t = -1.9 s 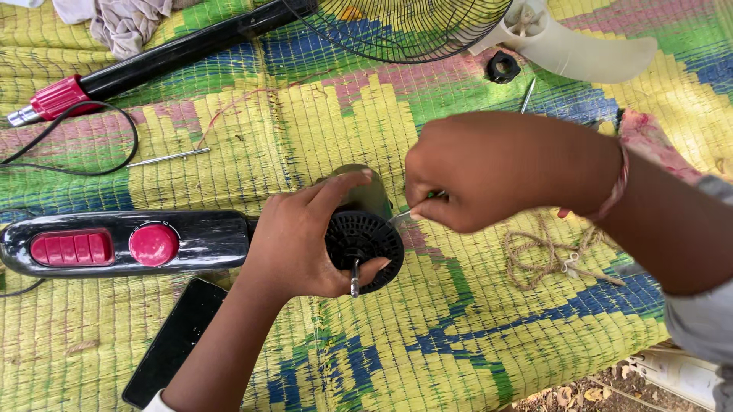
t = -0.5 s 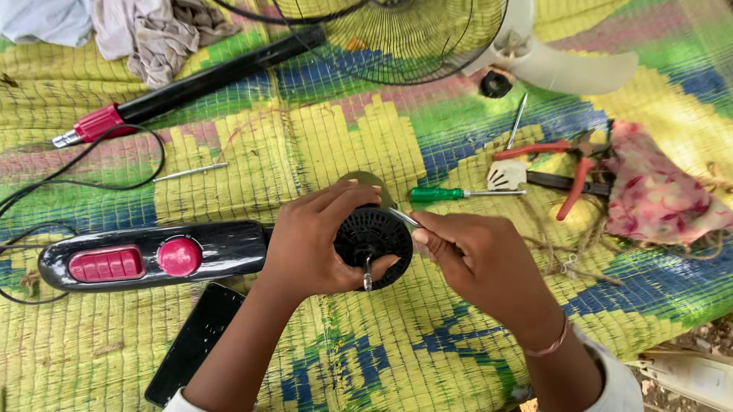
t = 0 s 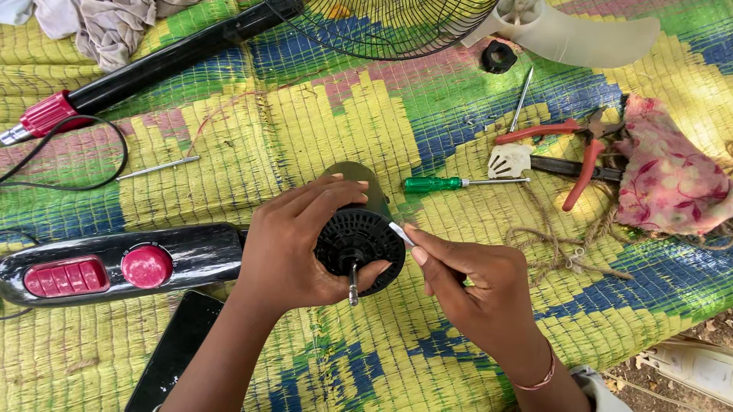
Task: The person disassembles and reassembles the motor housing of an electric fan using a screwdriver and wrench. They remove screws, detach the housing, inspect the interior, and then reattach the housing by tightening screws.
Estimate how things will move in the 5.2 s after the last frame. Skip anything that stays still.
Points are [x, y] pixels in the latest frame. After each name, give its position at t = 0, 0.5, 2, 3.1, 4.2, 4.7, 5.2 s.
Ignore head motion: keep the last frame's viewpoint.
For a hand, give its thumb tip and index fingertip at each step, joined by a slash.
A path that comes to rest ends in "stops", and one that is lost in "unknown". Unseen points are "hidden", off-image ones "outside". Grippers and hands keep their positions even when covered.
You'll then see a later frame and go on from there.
black fan body with motor housing and pink controls: [215, 252] [216, 251] [202, 261] [203, 271] [220, 236] [213, 241] [214, 245]
flat-tip metal screwdriver shaft: [410, 240] [410, 238] [393, 204] [397, 209] [394, 227] [430, 204] [425, 215]
left hand: [387, 262]/[359, 197] [386, 262]/[362, 194] [378, 253]/[355, 186] [383, 287]/[358, 220] [373, 297]/[361, 230] [366, 300]/[362, 232] [362, 304]/[363, 238]
right hand: [419, 255]/[411, 227] [417, 251]/[409, 222] [424, 244]/[403, 203] [400, 207]/[394, 203] [393, 322]/[380, 250] [361, 307]/[389, 265] [361, 308]/[395, 269]

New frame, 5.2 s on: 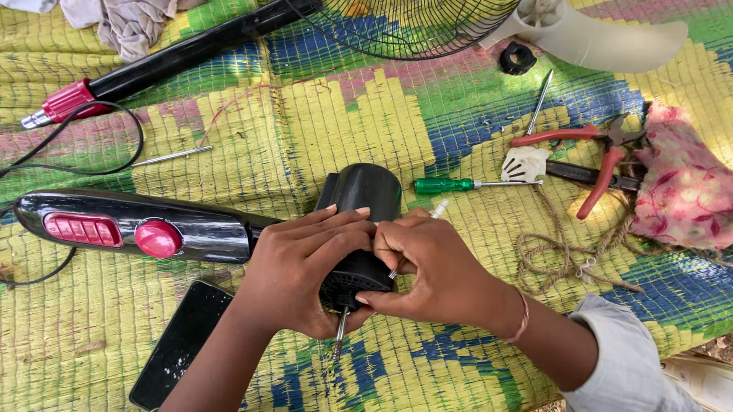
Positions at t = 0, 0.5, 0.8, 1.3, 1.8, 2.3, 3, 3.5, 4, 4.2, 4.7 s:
black fan body with motor housing and pink controls: [225, 236] [214, 226] [210, 206] [171, 197] [194, 219] [177, 217] [198, 194] [212, 192] [210, 189] [213, 191] [218, 187]
flat-tip metal screwdriver shaft: [433, 217] [417, 225] [435, 192] [431, 206] [427, 220] [449, 230] [415, 240] [394, 225] [370, 228] [371, 234] [373, 253]
left hand: [365, 302]/[370, 237] [383, 293]/[369, 196] [384, 231]/[368, 165] [327, 231]/[313, 132] [309, 250]/[310, 185] [312, 229]/[301, 184] [312, 263]/[331, 211] [355, 258]/[337, 239] [367, 262]/[338, 241] [366, 268]/[339, 242] [364, 279]/[336, 255]
right hand: [364, 306]/[399, 270] [417, 239]/[398, 216] [440, 197]/[422, 184] [419, 200]/[412, 202] [414, 244]/[417, 229] [416, 279]/[439, 243] [416, 258]/[397, 245] [410, 216]/[404, 215] [387, 213]/[382, 222] [393, 221]/[385, 227] [393, 248]/[385, 251]

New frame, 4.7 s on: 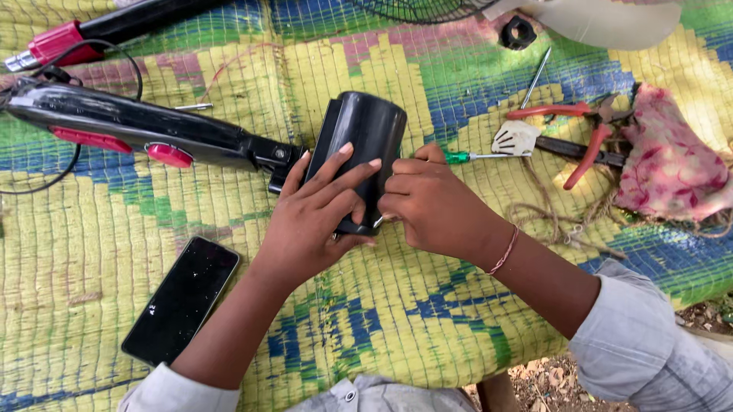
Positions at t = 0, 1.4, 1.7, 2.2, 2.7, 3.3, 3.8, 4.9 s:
black fan body with motor housing and pink controls: [229, 145] [220, 147] [223, 148] [234, 146] [233, 146] [233, 140] [227, 141] [210, 134]
flat-tip metal screwdriver shaft: [380, 221] [376, 214] [400, 210] [439, 205] [407, 214] [407, 220] [396, 213] [312, 178]
left hand: [371, 246]/[346, 220] [340, 248]/[336, 172] [372, 238]/[369, 154] [366, 241]/[374, 151] [366, 248]/[376, 153] [366, 233]/[376, 150] [313, 223]/[307, 179] [295, 222]/[278, 193]
right hand: [400, 217]/[393, 219] [361, 188]/[382, 195] [357, 202]/[373, 212] [371, 229]/[383, 231] [373, 236]/[382, 230] [380, 226]/[382, 230] [396, 221]/[399, 194] [330, 162]/[335, 155]

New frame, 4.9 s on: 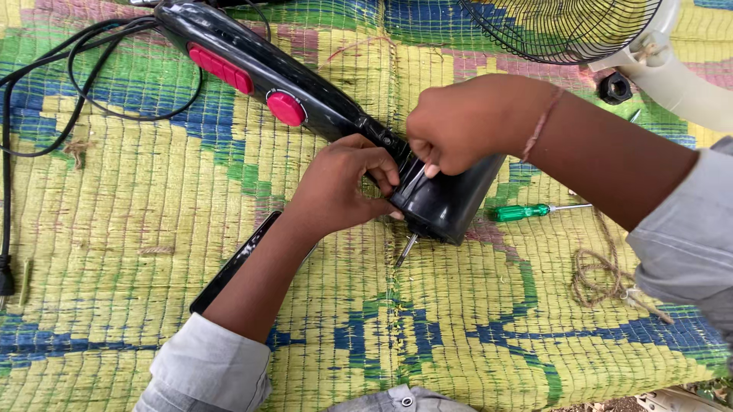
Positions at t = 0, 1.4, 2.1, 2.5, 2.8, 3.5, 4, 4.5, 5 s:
black fan body with motor housing and pink controls: [341, 117] [350, 120] [342, 119] [338, 122] [339, 121] [361, 124] [359, 128] [357, 125] [353, 122]
flat-tip metal screwdriver shaft: [417, 180] hidden [428, 210] [344, 214] [436, 171] [496, 151] [508, 149] [462, 230] [450, 211]
left hand: [395, 218]/[390, 187] [383, 206]/[368, 193] [374, 194]/[349, 184] [372, 189]/[352, 185] [369, 190]/[368, 179] [415, 229]/[411, 200] [413, 222]/[400, 189] [405, 208]/[402, 190] [402, 200]/[400, 187]
right hand: [441, 168]/[445, 162] [419, 226]/[425, 226] [402, 222]/[405, 227] [364, 191]/[364, 215] [394, 206]/[400, 206] [470, 169]/[486, 155] [498, 168]/[491, 132] [453, 235]/[454, 221] [438, 219]/[438, 206]

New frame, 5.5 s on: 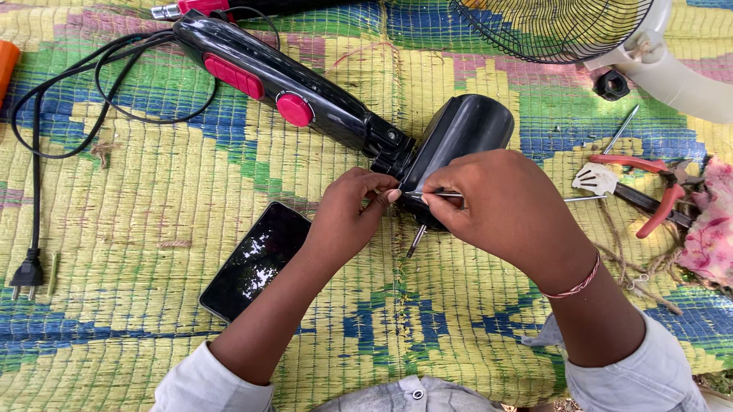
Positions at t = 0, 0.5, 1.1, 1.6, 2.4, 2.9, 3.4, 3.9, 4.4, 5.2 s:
flat-tip metal screwdriver shaft: [440, 195] [430, 196] [425, 196] [413, 194] [428, 193] [415, 198] [445, 218] [441, 213] [431, 208] [413, 198]
right hand: [428, 202]/[428, 192] [422, 205]/[423, 198] [421, 203]/[427, 197] [419, 202]/[430, 202] [424, 202]/[428, 196] [424, 208]/[434, 205] [430, 219]/[434, 211] [433, 212]/[438, 204] [425, 213]/[431, 207] [404, 217]/[406, 211]

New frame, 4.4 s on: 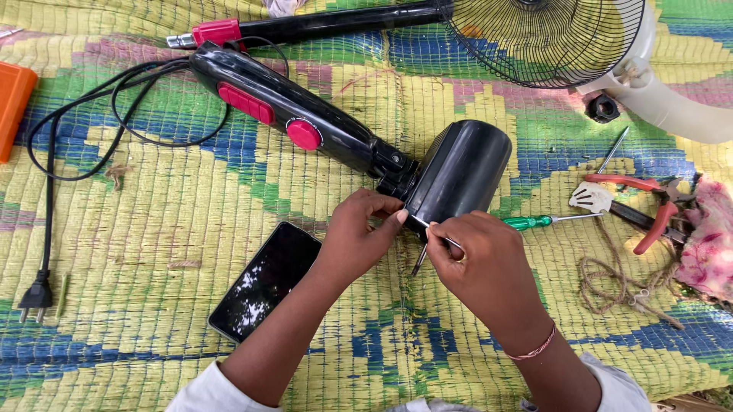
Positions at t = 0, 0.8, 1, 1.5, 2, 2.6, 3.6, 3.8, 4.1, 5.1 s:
black fan body with motor housing and pink controls: [355, 144] [357, 149] [353, 147] [348, 150] [341, 143] [358, 152] [343, 149] [341, 147] [339, 143] [345, 145]
flat-tip metal screwdriver shaft: [435, 232] [417, 222] [413, 220] [411, 224] [425, 211] [443, 193] [408, 209] [404, 211] [401, 213] [413, 226]
left hand: [404, 214]/[401, 206] [396, 208]/[392, 209] [392, 207]/[394, 201] [390, 209]/[389, 206] [383, 203]/[386, 200] [400, 219]/[400, 203] [388, 222]/[383, 213] [380, 219]/[378, 216] [380, 218]/[377, 217] [384, 167]/[376, 147]
right hand: [429, 237]/[435, 231] [409, 241]/[410, 235] [419, 253]/[415, 237] [425, 243]/[423, 230] [396, 237]/[389, 232] [450, 198]/[442, 185] [439, 198]/[439, 194] [438, 202]/[430, 197] [433, 201]/[423, 197] [417, 235]/[398, 242]

